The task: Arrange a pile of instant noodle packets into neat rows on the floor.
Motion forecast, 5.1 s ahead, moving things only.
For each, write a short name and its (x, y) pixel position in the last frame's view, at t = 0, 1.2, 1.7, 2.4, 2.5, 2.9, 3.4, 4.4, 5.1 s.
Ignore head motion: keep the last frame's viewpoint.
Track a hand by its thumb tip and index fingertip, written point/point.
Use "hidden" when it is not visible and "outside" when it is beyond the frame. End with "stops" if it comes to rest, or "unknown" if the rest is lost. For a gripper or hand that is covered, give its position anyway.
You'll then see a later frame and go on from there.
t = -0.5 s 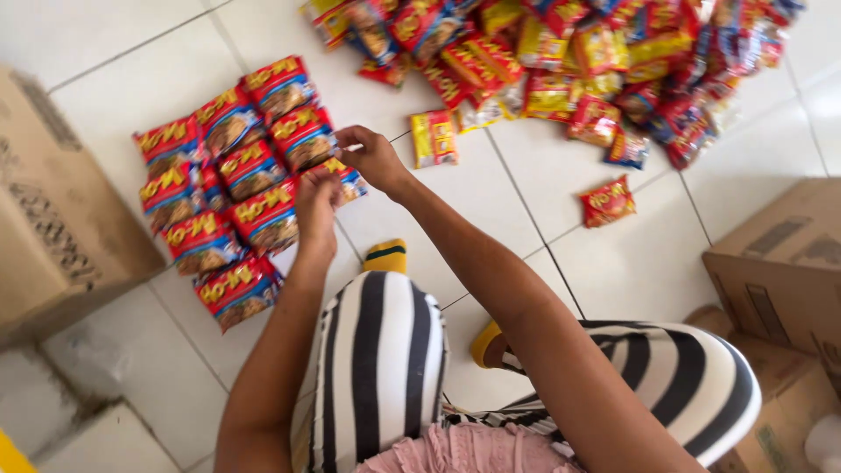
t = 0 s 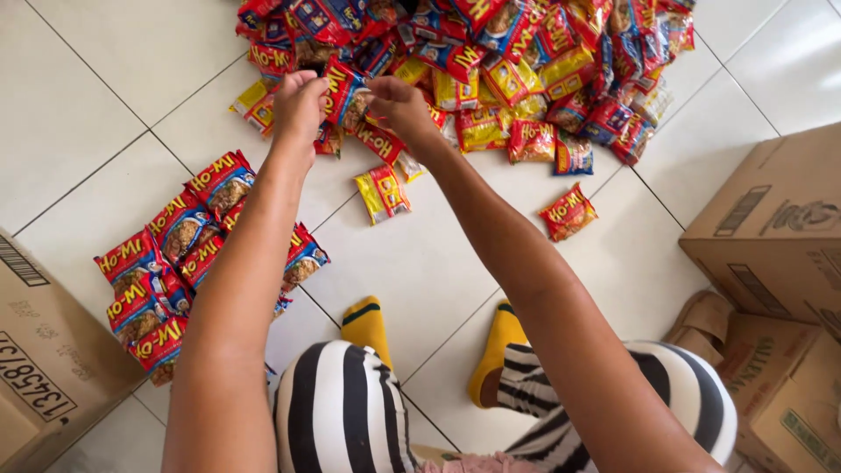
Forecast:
red Ho-Mi noodle packet: (342, 95) (337, 110) (394, 149) (422, 165) (420, 166) hidden hidden hidden hidden
red Ho-Mi noodle packet: hidden (391, 101) (474, 160) (466, 179) (464, 181) (445, 186) (301, 183) (173, 274) (183, 272)
left hand: (325, 80)/(318, 76) (333, 120)/(319, 114) (375, 162)/(376, 143) (408, 166)/(422, 164) (418, 177)/(422, 172) (429, 189)/(429, 183) (312, 186)/(315, 185) (187, 285)/(170, 280) (184, 247)/(150, 238)
right hand: (368, 98)/(367, 90) (407, 116)/(418, 112) (506, 148)/(479, 148) (488, 164)/(464, 163) (486, 167)/(464, 166) (476, 168)/(466, 165) (355, 169)/(352, 166) (231, 256)/(233, 238) (235, 231)/(246, 210)

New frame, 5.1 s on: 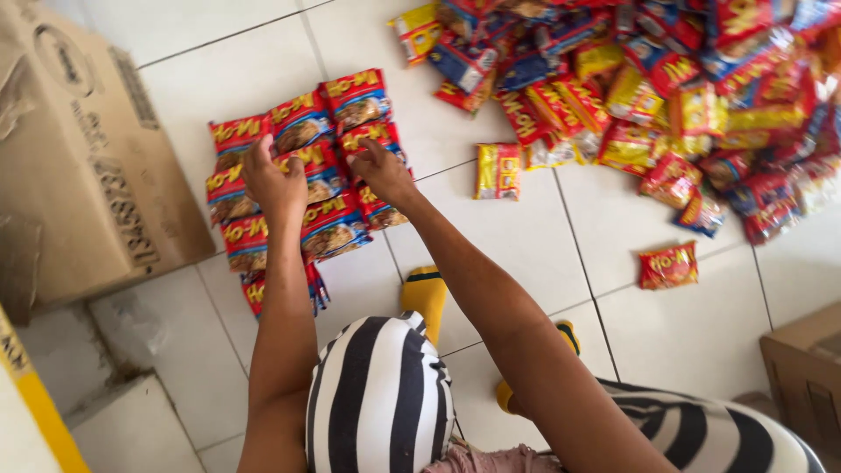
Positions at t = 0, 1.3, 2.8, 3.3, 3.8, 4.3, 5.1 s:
red Ho-Mi noodle packet: hidden (625, 21) (528, 189) (514, 189) (500, 199) (384, 134) hidden
red Ho-Mi noodle packet: hidden (699, 58) (594, 214) (576, 218) (535, 206) (431, 143) (207, 206)
left hand: (296, 156)/(270, 135) (613, 74)/(631, 49) (527, 175)/(522, 167) (502, 162)/(505, 164) (507, 174)/(515, 181) (416, 146)/(412, 132) (180, 209)/(194, 204)
right hand: (351, 158)/(361, 141) (707, 74)/(685, 84) (638, 218)/(620, 202) (616, 216)/(604, 211) (574, 198)/(558, 187) (457, 162)/(452, 145) (234, 219)/(231, 193)

